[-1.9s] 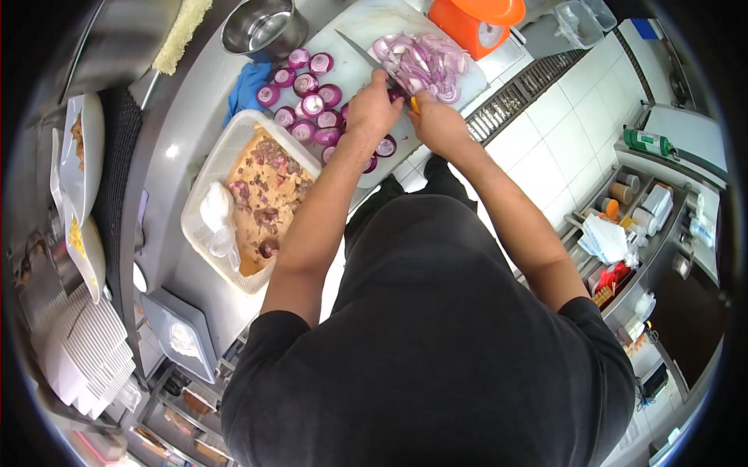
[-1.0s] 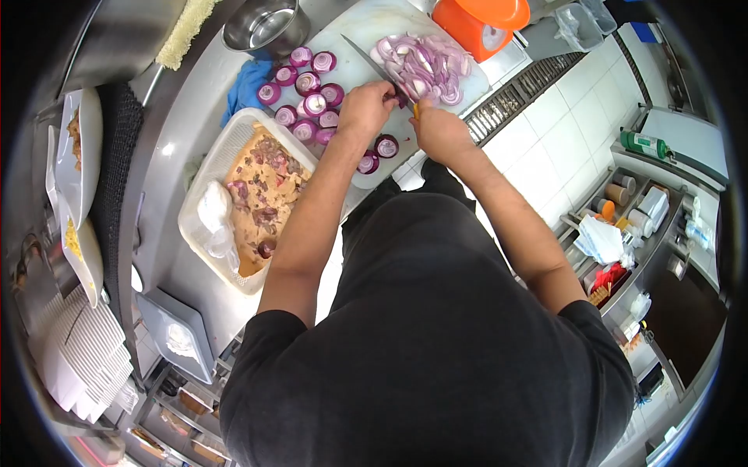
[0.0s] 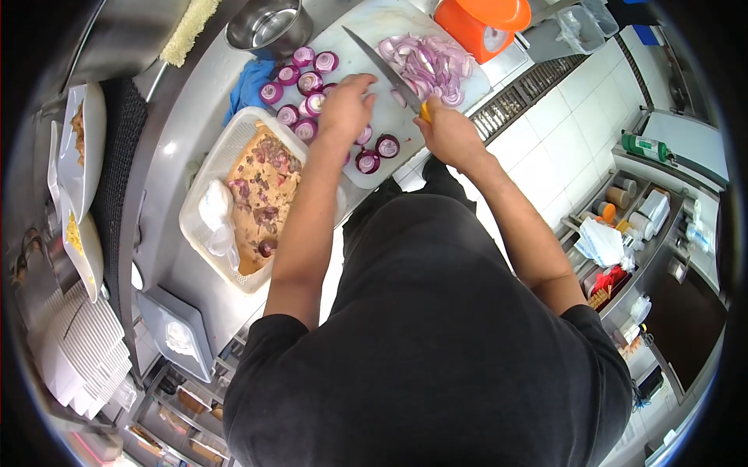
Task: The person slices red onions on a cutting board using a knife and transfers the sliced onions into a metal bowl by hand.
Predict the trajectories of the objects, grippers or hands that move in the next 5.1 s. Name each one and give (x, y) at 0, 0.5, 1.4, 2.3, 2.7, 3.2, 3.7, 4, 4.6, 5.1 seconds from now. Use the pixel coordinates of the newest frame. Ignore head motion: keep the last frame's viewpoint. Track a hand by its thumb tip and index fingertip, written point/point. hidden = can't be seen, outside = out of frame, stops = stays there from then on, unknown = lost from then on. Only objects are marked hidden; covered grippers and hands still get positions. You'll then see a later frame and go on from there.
chef's knife with yellow handle: (394, 76) (400, 90) (393, 99) (387, 89) (378, 85) (380, 86) (376, 86) (380, 90) (388, 91) (390, 91)
red onion half: hidden (359, 112) (387, 104) (384, 102) (381, 102) (381, 102) (379, 102) (378, 103) (382, 101) (390, 109)
left hand: (376, 98)/(373, 82) (362, 139)/(366, 117) (391, 116)/(376, 100) (387, 115)/(375, 89) (381, 112)/(374, 92) (381, 112)/(374, 93) (381, 113)/(372, 95) (380, 113)/(373, 95) (387, 108)/(375, 90) (388, 115)/(382, 97)
right hand: (417, 120)/(432, 112) (425, 129)/(438, 121) (421, 143)/(435, 136) (414, 128)/(427, 118) (407, 129)/(419, 119) (406, 124)/(418, 115) (402, 132)/(415, 123) (404, 129)/(416, 119) (415, 129)/(428, 120) (416, 133)/(428, 123)

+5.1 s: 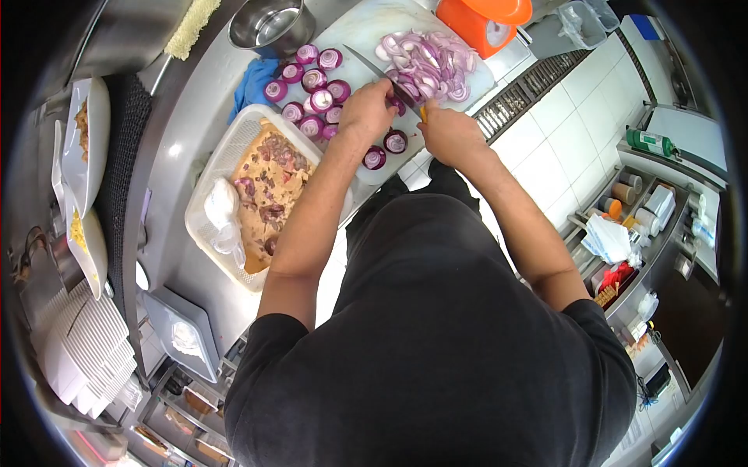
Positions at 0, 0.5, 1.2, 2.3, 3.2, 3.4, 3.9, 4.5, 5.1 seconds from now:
chef's knife with yellow handle: (395, 86) (395, 90) (390, 88) (393, 85) (418, 105) (417, 98) (407, 100) (406, 96) (403, 94)
red onion half: hidden hidden hidden hidden (379, 73) (387, 96) (387, 111) (389, 101) (389, 100)
left hand: (394, 110)/(387, 93) (393, 111)/(385, 99) (394, 111)/(385, 100) (377, 104)/(374, 91) (396, 81)/(365, 66) (400, 105)/(375, 87) (397, 120)/(380, 99) (386, 95)/(379, 75) (366, 81)/(357, 61)
right hand: (422, 127)/(434, 118) (421, 131)/(433, 123) (416, 129)/(429, 121) (419, 129)/(433, 117) (443, 142)/(451, 132) (440, 134)/(449, 125) (434, 135)/(443, 125) (430, 140)/(444, 135) (427, 134)/(441, 128)

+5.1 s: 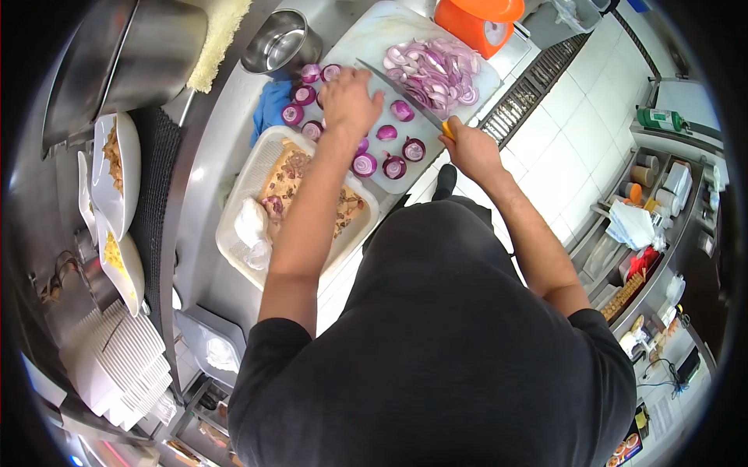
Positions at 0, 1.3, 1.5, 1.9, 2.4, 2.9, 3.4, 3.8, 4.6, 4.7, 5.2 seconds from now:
chef's knife with yellow handle: (415, 103) (400, 88) (400, 90) (406, 96) (402, 89) (400, 89) (397, 90) (395, 90) (396, 91) (398, 95) (391, 90)
left hand: (378, 94)/(367, 76) (407, 114)/(399, 100) (407, 114)/(399, 99) (406, 114)/(397, 98) (406, 114)/(408, 98) (410, 108)/(390, 91) (402, 114)/(394, 102) stops
right hand: (442, 140)/(454, 132) (429, 130)/(439, 122) (427, 134)/(438, 127) (423, 130)/(432, 123) (428, 131)/(437, 122) (426, 131)/(437, 122) (424, 132)/(434, 123) (423, 129)/(432, 122) (422, 128)/(432, 118) (424, 133)/(434, 124) (420, 136)/(431, 128)

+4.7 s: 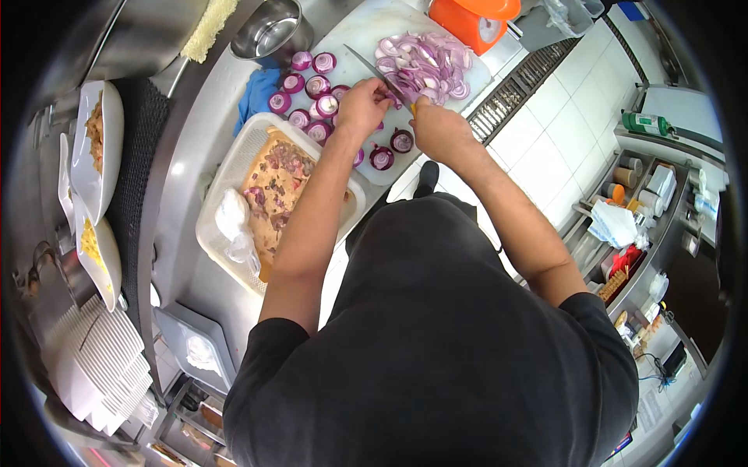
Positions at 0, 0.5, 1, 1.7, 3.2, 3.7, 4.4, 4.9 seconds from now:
chef's knife with yellow handle: (390, 85) (382, 80) (382, 80) (381, 80) (460, 115) (481, 122) (503, 169) (465, 151)
deep metal bowl: (271, 33) (271, 33) (271, 33) (271, 33) (271, 33) (274, 28) (346, 15) (346, 15)
left hand: (391, 103)/(384, 93) (392, 103)/(384, 94) (391, 101)/(384, 93) (395, 103)/(386, 94) (427, 59)/(403, 14) (303, 31)/(291, 26) (434, 81)/(408, 43) (457, 93)/(433, 56)
right hand: (415, 123)/(425, 115) (410, 127)/(421, 119) (408, 121)/(418, 113) (408, 120)/(420, 112) (492, 162)/(503, 150) (497, 166)/(507, 167) (520, 202)/(514, 216) (480, 176)/(484, 192)

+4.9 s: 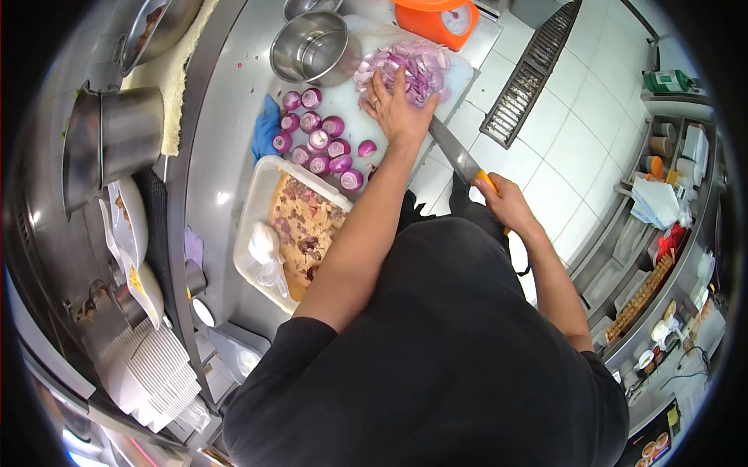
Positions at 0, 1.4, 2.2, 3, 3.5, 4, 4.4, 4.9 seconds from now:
chef's knife with yellow handle: (458, 156) (348, 79) (497, 129) (473, 124) (440, 110) (421, 100) (362, 70) (476, 82)
bunch of red onion slices: (403, 75) (298, 38) (315, 52) stops
bunch of red onion slices: hidden (402, 60) (431, 58) (431, 57) (412, 52) (357, 34) (283, 47) hidden
left hand: (437, 98)/(401, 68) (309, 27)/(295, 27) (455, 67)/(431, 38) (460, 71)/(435, 42) (426, 58)/(415, 44) (386, 37)/(372, 22) (316, 19)/(306, 28) (381, 92)/(342, 78)
right hand: (475, 179)/(487, 195) (364, 97)/(385, 110) (510, 159)/(511, 178) (482, 146)/(487, 164) (449, 128)/(459, 144) (440, 125)/(458, 141) (388, 90)/(412, 100) (496, 118)/(511, 118)

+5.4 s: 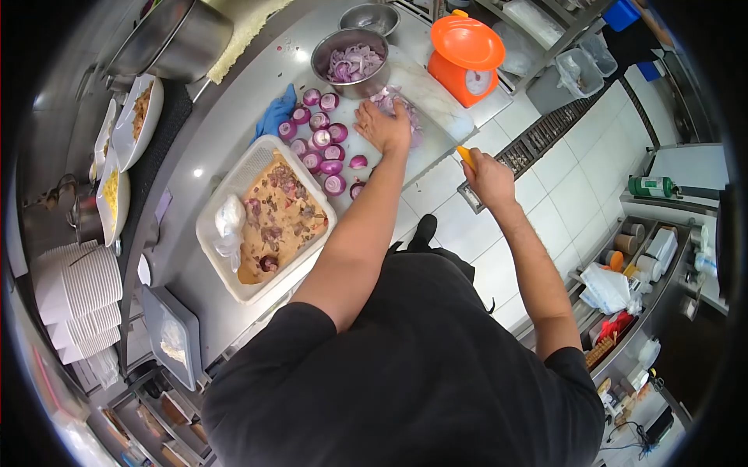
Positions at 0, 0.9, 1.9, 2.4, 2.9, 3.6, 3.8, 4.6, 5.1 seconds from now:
chef's knife with yellow handle: (443, 131) (454, 128) (425, 173) (427, 165) (373, 76) (402, 86) (444, 120) (448, 144) (470, 174)
bunch of red onion slices: (395, 113) (407, 115) (421, 110) (417, 101) (335, 27) hidden hidden hidden hidden
left hand: (399, 103)/(365, 99) (416, 105)/(395, 91) (423, 123)/(416, 106) (428, 109)/(420, 94) (360, 31)/(346, 28) (382, 30)/(362, 20) (366, 29)/(351, 24) (418, 119)/(382, 105) (409, 111)/(397, 102)
right hand: (465, 164)/(475, 159) (478, 159)/(484, 146) (433, 198)/(434, 211) (436, 193)/(437, 207) (388, 97)/(403, 108) (424, 113)/(429, 130) (470, 156)/(472, 167) (481, 169)/(482, 153) (482, 211)/(481, 217)

